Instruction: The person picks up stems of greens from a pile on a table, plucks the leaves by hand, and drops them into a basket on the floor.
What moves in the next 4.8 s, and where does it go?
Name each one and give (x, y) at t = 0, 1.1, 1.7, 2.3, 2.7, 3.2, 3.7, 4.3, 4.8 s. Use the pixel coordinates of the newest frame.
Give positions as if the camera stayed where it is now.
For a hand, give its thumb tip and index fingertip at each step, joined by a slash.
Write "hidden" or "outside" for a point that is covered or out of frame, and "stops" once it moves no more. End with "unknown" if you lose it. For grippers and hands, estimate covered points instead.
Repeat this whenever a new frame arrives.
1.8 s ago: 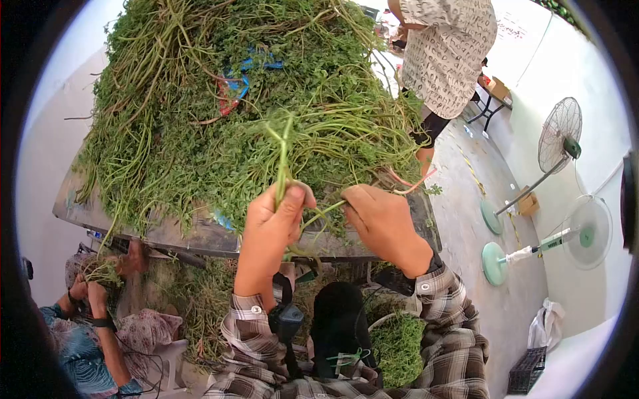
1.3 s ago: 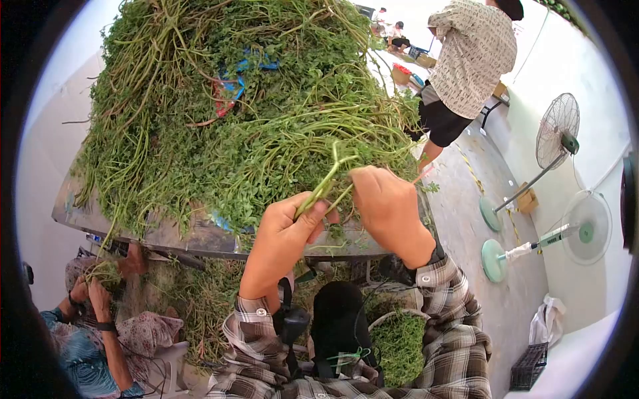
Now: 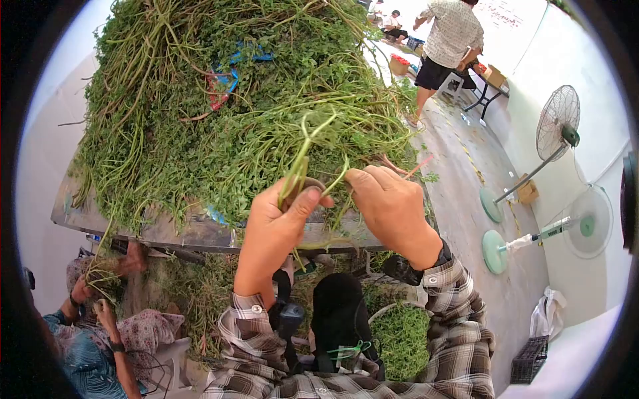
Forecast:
bunch of green stems: (294, 188) (261, 188) (241, 185) (327, 185) (323, 185) (318, 189) (346, 196) (308, 182) (307, 185)
left hand: (312, 182)/(318, 189) (253, 168)/(269, 175) (244, 169)/(260, 178) (325, 204)/(325, 194) (316, 206)/(314, 191) (309, 198)/(307, 193) (338, 202)/(335, 210) (339, 193)/(331, 185) (319, 189)/(320, 194)
right hand: (359, 193)/(356, 179) (318, 231)/(307, 217) (376, 230)/(371, 243) (360, 197)/(345, 159) (338, 198)/(326, 182) (370, 170)/(370, 164) (410, 121)/(414, 121) (355, 171)/(354, 174) (325, 205)/(329, 201)

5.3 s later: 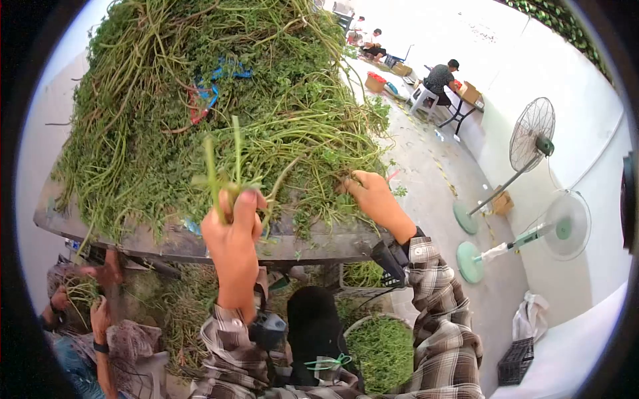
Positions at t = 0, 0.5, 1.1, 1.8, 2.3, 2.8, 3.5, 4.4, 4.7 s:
bunch of green stems: (236, 192) (277, 194) (284, 198) (248, 193) (254, 201) (255, 198) (272, 202) (246, 201) (271, 207)
small leafy sprig: (337, 192) (345, 197) (326, 200) (386, 223) (424, 296) hidden hidden hidden hidden
left hand: (249, 191)/(258, 200) (297, 197)/(304, 210) (309, 204)/(308, 212) (258, 186)/(267, 195) (245, 182)/(253, 186) (246, 179)/(258, 192) (275, 186)/(288, 205) (245, 183)/(254, 198) (272, 189)/(282, 215)
right hand: (346, 184)/(351, 184) (358, 171)/(353, 182) (341, 185)/(335, 193) (402, 205)/(393, 215) (437, 287)/(432, 290) (423, 344)/(425, 344) (355, 250)/(350, 240) (307, 296)/(303, 281) (340, 263)/(330, 242)

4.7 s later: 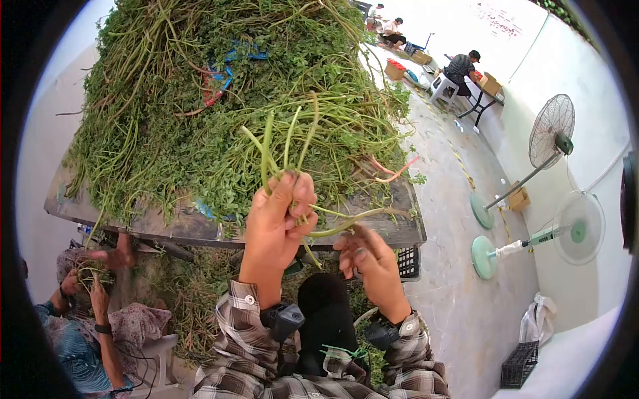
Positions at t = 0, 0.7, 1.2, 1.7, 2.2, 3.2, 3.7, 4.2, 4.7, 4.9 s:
bunch of green stems: (284, 188) (299, 192) (258, 185) (266, 191) (359, 202) (423, 255) (470, 263) hidden hidden hidden
left hand: (285, 169)/(294, 196) (306, 180)/(313, 200) (249, 163)/(268, 186) (259, 162)/(273, 182) (358, 205)/(353, 202) (407, 268)/(412, 251) (379, 210)/(382, 197) (263, 165)/(265, 148) (234, 166)/(239, 151) (229, 166)/(234, 151)
right hand: (354, 251)/(345, 228) (344, 226)/(349, 217) (368, 222)/(352, 223) (350, 222)/(335, 231) (369, 217)/(357, 211) (432, 247)/(427, 247) (472, 260)/(469, 259) (440, 246)/(437, 242) (370, 129)/(365, 126) (342, 98)/(339, 90)

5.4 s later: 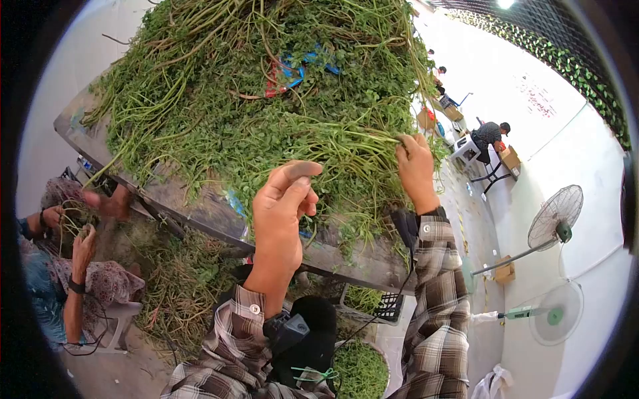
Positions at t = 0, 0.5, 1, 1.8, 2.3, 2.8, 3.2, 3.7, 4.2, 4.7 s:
branching green stem: (374, 137) (432, 149) (497, 254) (441, 251) (421, 260) (386, 266) (354, 237) (379, 252) (386, 255) (375, 250)
left hand: (304, 178)/(314, 167) (345, 198)/(358, 193) (372, 216)/(384, 217) (390, 230)/(395, 241) (403, 277)/(409, 248) (403, 256)/(408, 239) (377, 222)/(384, 236) (397, 255)/(394, 261) (408, 261)/(401, 276) (387, 246)/(387, 248)
right hand: (400, 148)/(399, 138) (456, 188)/(460, 181) (505, 255)/(498, 258) (451, 259)/(439, 258) (427, 276)/(414, 278) (392, 288)/(378, 294) (397, 273)/(386, 264) (397, 249)/(395, 232) (441, 236)/(432, 240) (406, 255)/(393, 243)

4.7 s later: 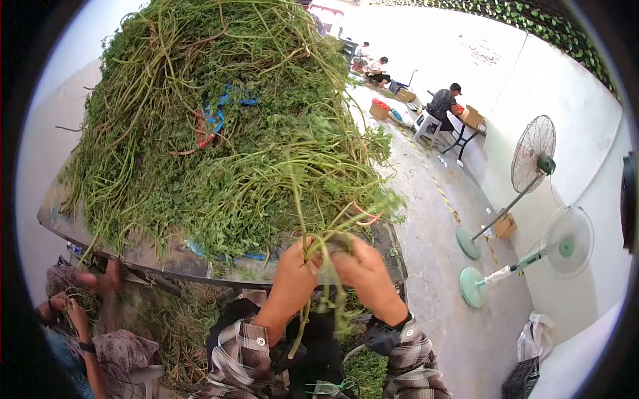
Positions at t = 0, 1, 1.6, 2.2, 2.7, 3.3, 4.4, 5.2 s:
branching green stem: (310, 254) (330, 254) (306, 247) (313, 247) (316, 257) (325, 269) (319, 264) (312, 263)
handful of leafy sprigs: hidden hidden (416, 219) (355, 229) (445, 200) (378, 232) (364, 239) (360, 239)
left hand: (322, 247)/(325, 249) (341, 257)/(342, 270) (315, 240)/(320, 255) (320, 247)/(321, 258) (325, 253)/(322, 268) (337, 271)/(328, 281) (343, 258)/(343, 257) (337, 256)/(336, 256)
right hand: (338, 250)/(325, 242) (377, 220)/(373, 225) (411, 219)/(408, 226) (331, 230)/(326, 221) (443, 198)/(436, 205) (365, 249)/(349, 236) (346, 248)/(341, 248) (341, 252)/(335, 254)

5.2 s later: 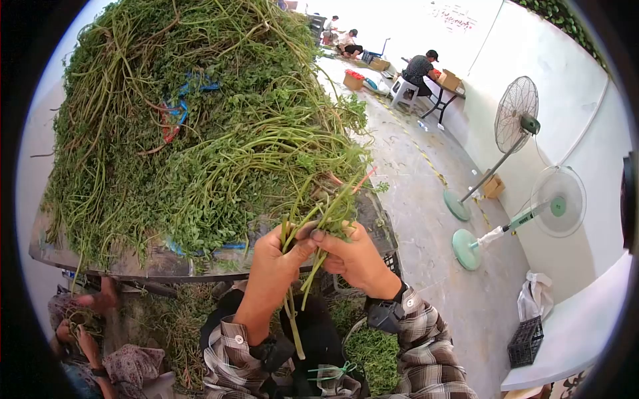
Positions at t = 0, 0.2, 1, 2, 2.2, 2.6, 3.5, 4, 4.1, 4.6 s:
branching green stem: (288, 247) (297, 247) (294, 248) (317, 270) (298, 256) (279, 252) (308, 261) (298, 255) (300, 255) (287, 257)
handful of leafy sprigs: (337, 214) (342, 209) (345, 213) (397, 176) (416, 191) (439, 275) hidden hidden hidden hidden
left hand: (314, 237)/(313, 235) (315, 241)/(318, 241) (311, 236)/(310, 233) (335, 258)/(328, 268) (320, 241)/(320, 257) (285, 217)/(294, 228) (320, 227)/(328, 238) (311, 234)/(320, 239) (312, 233)/(323, 237) (251, 211)/(271, 222)
right hand: (318, 231)/(312, 234) (320, 224)/(315, 226) (326, 221)/(326, 221) (378, 174)/(373, 183) (397, 190)/(392, 198) (426, 273)/(421, 279) (378, 262)/(364, 253) (313, 219)/(295, 216) (318, 215)/(301, 215) (371, 200)/(361, 220)

